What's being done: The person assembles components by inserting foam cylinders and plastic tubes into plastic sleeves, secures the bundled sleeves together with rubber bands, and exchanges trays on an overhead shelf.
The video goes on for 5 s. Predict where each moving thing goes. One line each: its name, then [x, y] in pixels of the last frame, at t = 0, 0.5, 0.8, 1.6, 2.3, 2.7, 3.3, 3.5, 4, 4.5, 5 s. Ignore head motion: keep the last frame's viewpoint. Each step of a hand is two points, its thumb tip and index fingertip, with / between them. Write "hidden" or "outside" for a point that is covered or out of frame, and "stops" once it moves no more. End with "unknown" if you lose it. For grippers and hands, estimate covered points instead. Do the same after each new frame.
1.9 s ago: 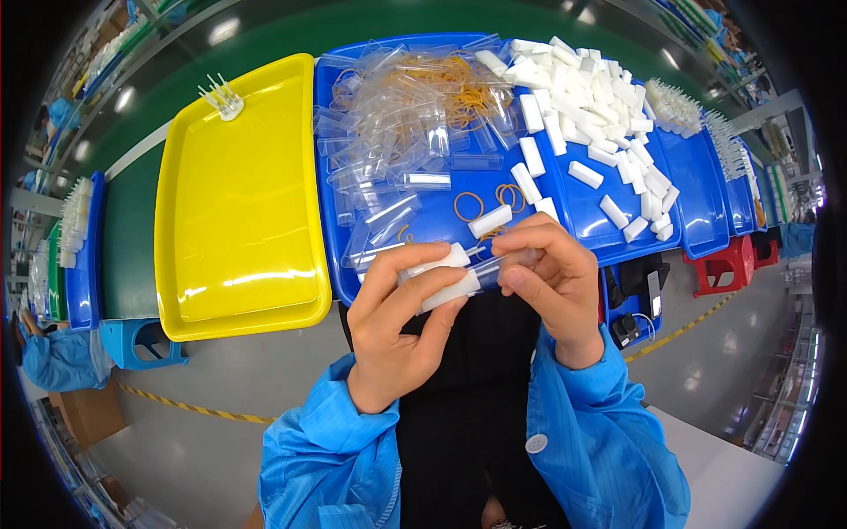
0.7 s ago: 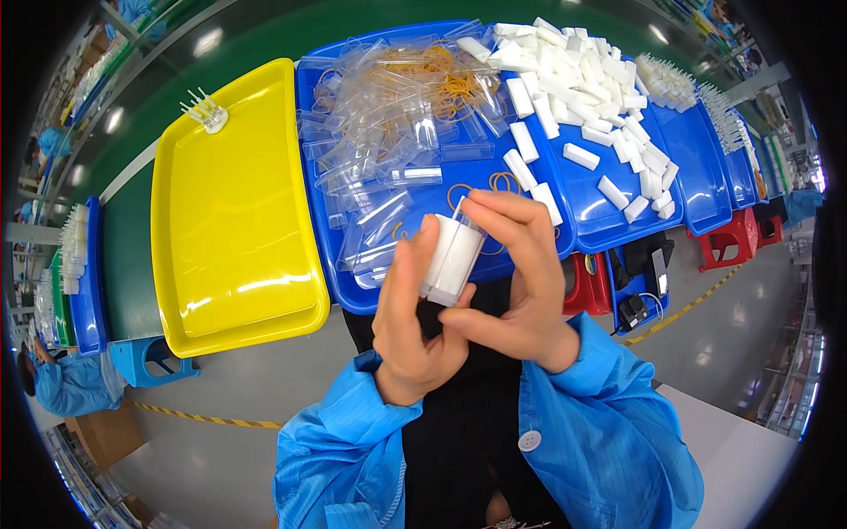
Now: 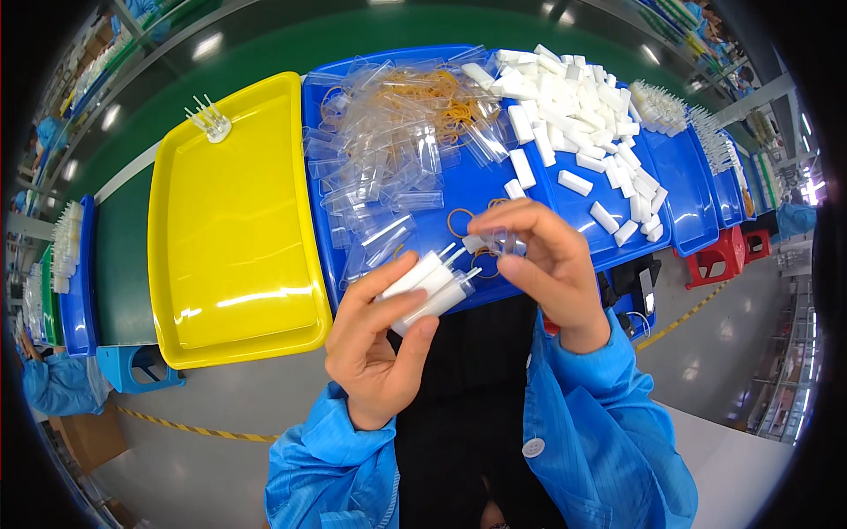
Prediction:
white pronged holder with foam and sleeves: [426, 288] [433, 291] [442, 290] [440, 290] [431, 291] [433, 296] [439, 301] [439, 299] [444, 305] [456, 280] [454, 286]
clear plastic sleeve: [503, 243] [518, 304] [530, 284] [535, 303] [514, 296] [499, 297] [510, 293] [510, 290] [512, 291] [492, 252] [470, 266]
left hand: [433, 319]/[417, 286] [445, 312]/[431, 276] [453, 312]/[442, 283] [449, 308]/[440, 279] [460, 310]/[442, 277] [454, 313]/[444, 280] [458, 321]/[457, 285] [460, 320]/[457, 283] [462, 323]/[464, 293] [474, 298]/[459, 248] [472, 299]/[409, 254]
right hand: [497, 261]/[486, 231] [523, 331]/[497, 292] [526, 305]/[507, 266] [539, 318]/[517, 282] [529, 302]/[489, 275] [523, 312]/[487, 283] [523, 291]/[512, 271] [517, 292]/[507, 272] [513, 292]/[512, 267] [450, 307]/[503, 202] [446, 320]/[477, 214]

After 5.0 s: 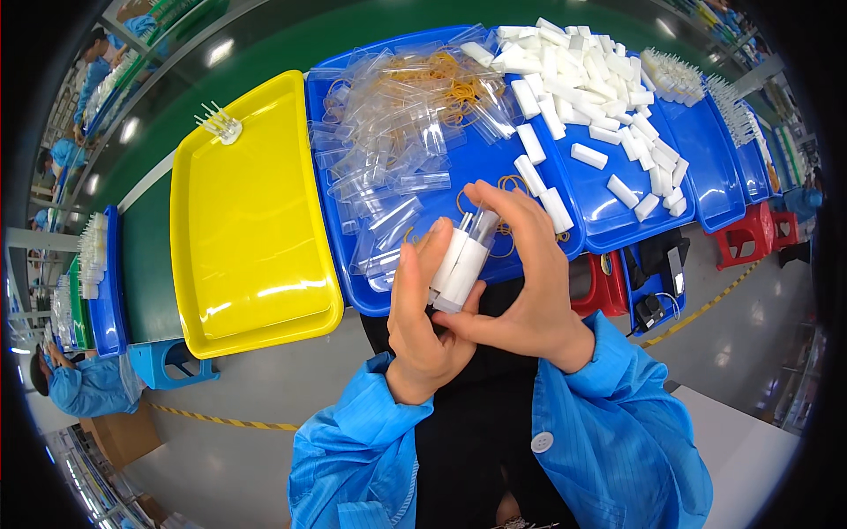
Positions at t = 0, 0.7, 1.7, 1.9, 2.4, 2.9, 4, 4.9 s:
white pronged holder with foam and sleeves: [458, 267] [446, 260] [373, 281] [393, 280] [442, 281] [438, 278] [442, 277] [467, 249]
clear plastic sleeve: [474, 246] [456, 256] hidden hidden hidden hidden hidden hidden
clear plastic sleeve: hidden hidden [444, 197] [494, 206] [531, 292] [528, 249] [507, 267] [511, 223]
left hand: [481, 280]/[404, 236] [467, 273]/[381, 239] [395, 299]/[354, 252] [401, 307]/[380, 267] [466, 295]/[441, 260] [461, 301]/[443, 271] [461, 295]/[454, 263] [478, 281]/[468, 238]
right hand: [455, 302]/[476, 193] [449, 297]/[466, 208] [460, 210]/[458, 181] [493, 219]/[500, 190] [527, 318]/[538, 269] [540, 267]/[551, 228] [508, 285]/[521, 238] [503, 248]/[533, 178]

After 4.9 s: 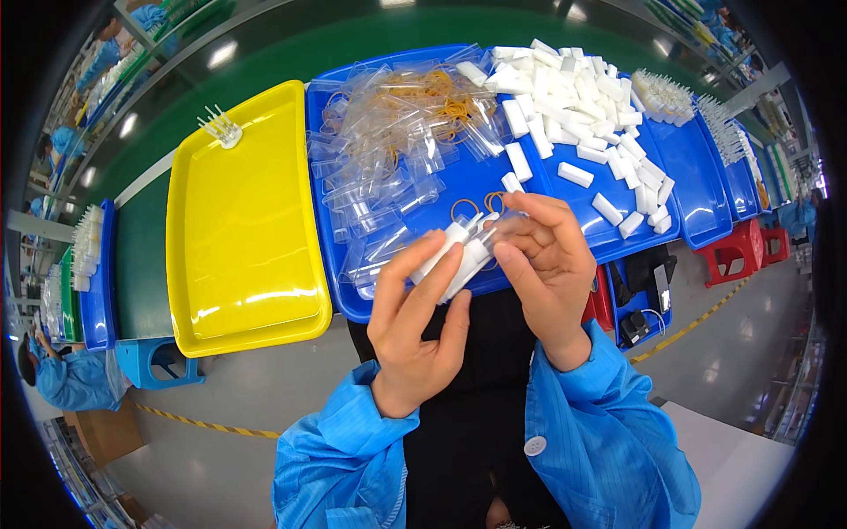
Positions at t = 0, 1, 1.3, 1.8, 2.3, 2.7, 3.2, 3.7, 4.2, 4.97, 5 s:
white pronged holder with foam and sleeves: [454, 261] [387, 253] [382, 257] [404, 263] [487, 324] [503, 280] [441, 270] [486, 278] [481, 275] [705, 147] [701, 148]
orange rubber band: hidden [495, 242] [494, 230] [501, 201] [530, 283] [558, 245] [498, 244] [494, 270] [458, 276] hidden hidden
white foam piece: hidden [475, 232] [466, 213] stops
left hand: [464, 292]/[455, 249] [390, 276]/[358, 237] [390, 281]/[361, 247] [389, 294]/[379, 237] [445, 327]/[481, 275] [458, 291]/[489, 241] [388, 297]/[418, 236] [491, 304]/[473, 252] [445, 298]/[450, 232] [506, 293]/[515, 279] [507, 294]/[515, 281]
right hand: [488, 261]/[519, 195] [498, 253]/[495, 243] [502, 237]/[507, 228] [514, 194]/[535, 195] [562, 260]/[554, 277] [606, 252]/[579, 184] [525, 271]/[519, 257] [504, 307]/[504, 231] [519, 318]/[534, 241] [690, 141]/[700, 137] [694, 142]/[704, 141]

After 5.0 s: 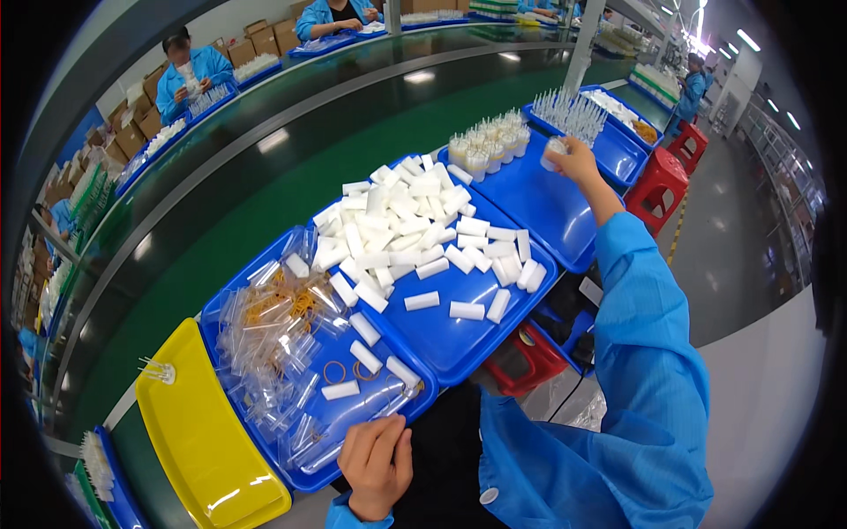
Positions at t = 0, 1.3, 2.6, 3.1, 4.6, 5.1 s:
white pronged plastic holder: [160, 372] [166, 375] [359, 438] [367, 431] [381, 427] [379, 424]
pair of white foam pieces: hidden [476, 256] [409, 405] [387, 431] [403, 423] [395, 419]
left hand: [406, 431]/[402, 421] [172, 378]/[172, 376] [361, 449]/[354, 438] [374, 444]/[364, 435] [381, 440]/[371, 427] [379, 436]/[367, 425]
right hand: [544, 156]/[555, 145] [476, 259]/[467, 248] [418, 400]/[426, 383] [403, 430]/[402, 415] [414, 422]/[401, 403] [403, 410]/[389, 393]

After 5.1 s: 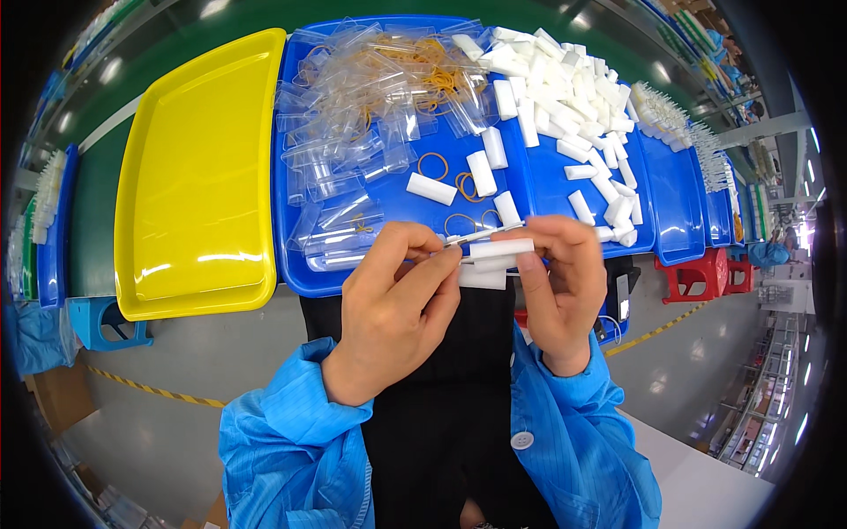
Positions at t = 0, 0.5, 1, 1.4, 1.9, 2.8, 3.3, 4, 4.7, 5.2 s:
white pronged plastic holder: [470, 255] [471, 259] [476, 272] [472, 279] [471, 258] [486, 258] [481, 253] [481, 261] [489, 259] [488, 265]
pair of white foam pieces: [492, 261] [473, 266] [479, 282] [477, 295] [477, 264] hidden hidden hidden hidden hidden
white foam piece: [581, 208] [581, 208] [575, 206] [564, 228] [550, 274] [497, 257] [485, 262] hidden hidden hidden
white foam piece: hidden hidden hidden [580, 171] [580, 171] [580, 171] [580, 171] [569, 239] [507, 242] [495, 262]
left hand: [448, 270]/[456, 248] [446, 281]/[463, 228] [439, 271]/[453, 253] [451, 280]/[454, 264] [447, 260]/[450, 249] [457, 266]/[460, 251] [449, 278]/[466, 242] [451, 263]/[455, 249] [463, 270]/[465, 259] [460, 274]/[465, 245]
right hand: [505, 256]/[516, 226] [492, 270]/[506, 243] [574, 219]/[582, 203] [582, 233]/[576, 207] [560, 269]/[585, 270] [526, 263]/[536, 247] [545, 243]/[561, 214] [555, 246]/[567, 235] [527, 259]/[540, 230] [508, 269]/[520, 247]

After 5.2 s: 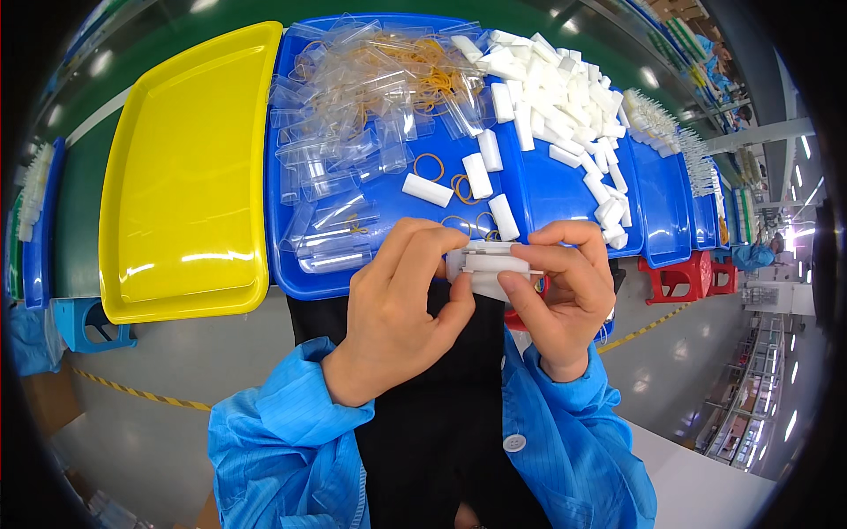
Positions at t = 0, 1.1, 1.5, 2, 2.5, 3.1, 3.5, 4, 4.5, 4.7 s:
white pronged plastic holder: [486, 267] [484, 270] [480, 292] [496, 279] [494, 268] [493, 269] [500, 280] [448, 289] [401, 277] [410, 279]
white foam piece: [565, 156] [572, 172] [578, 241] [551, 284] [515, 265] hidden hidden hidden hidden hidden
clear plastic sleeve: hidden hidden hidden hidden hidden hidden hidden [415, 105] [514, 110] [537, 181]
left hand: [457, 276]/[464, 247] [453, 269]/[455, 258] [444, 285]/[453, 276] [463, 285]/[472, 275] [462, 279]/[469, 266] [475, 300]/[483, 243] [483, 320]/[478, 257] [449, 330]/[440, 252] [410, 319]/[404, 267] [407, 304]/[404, 264]
right hand: [505, 272]/[518, 250] [563, 180]/[576, 178] [582, 247]/[580, 239] [552, 282]/[560, 268] [542, 274]/[551, 266] [518, 286]/[557, 240] [467, 310]/[517, 188] [425, 129]/[426, 70] [550, 115]/[523, 101] [574, 167]/[542, 159]

